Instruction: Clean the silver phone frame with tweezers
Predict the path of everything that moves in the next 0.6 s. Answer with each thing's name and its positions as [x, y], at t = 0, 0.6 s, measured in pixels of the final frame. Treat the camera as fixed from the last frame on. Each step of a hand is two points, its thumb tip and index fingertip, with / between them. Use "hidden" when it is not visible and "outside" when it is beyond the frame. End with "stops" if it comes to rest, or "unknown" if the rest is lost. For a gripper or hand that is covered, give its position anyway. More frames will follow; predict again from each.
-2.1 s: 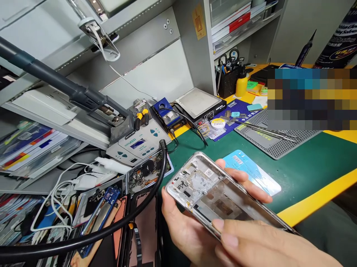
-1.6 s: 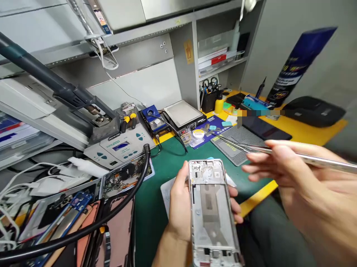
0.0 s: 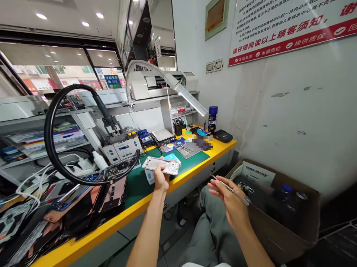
silver phone frame: [161, 165] [153, 159]
perforated silver tweezers: [231, 191] [194, 151]
left hand: [160, 158]/[163, 156] [148, 154]/[152, 152]
right hand: [216, 177]/[214, 176] [181, 148]/[180, 148]

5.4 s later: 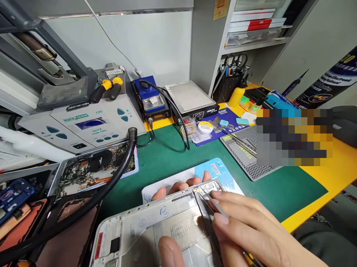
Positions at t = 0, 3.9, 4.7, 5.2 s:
perforated silver tweezers: [226, 226] [247, 164] [238, 167] [238, 167]
small yellow bottle: [237, 96] [237, 96] [237, 94] [246, 133]
right hand: [220, 220]/[211, 224] [237, 161]/[234, 149] [234, 91]/[239, 89] [239, 138]/[239, 127]

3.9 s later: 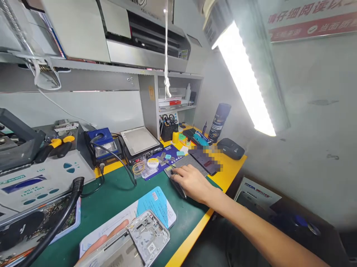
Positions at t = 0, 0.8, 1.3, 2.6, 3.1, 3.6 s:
small yellow bottle: [176, 137] [174, 136] [171, 165] [181, 144] [174, 136] [173, 137]
right hand: [172, 186]/[170, 177] [171, 135]/[175, 133] [167, 169]/[168, 161] [176, 142]/[179, 139] [170, 137]/[175, 134] [176, 165]/[178, 161]

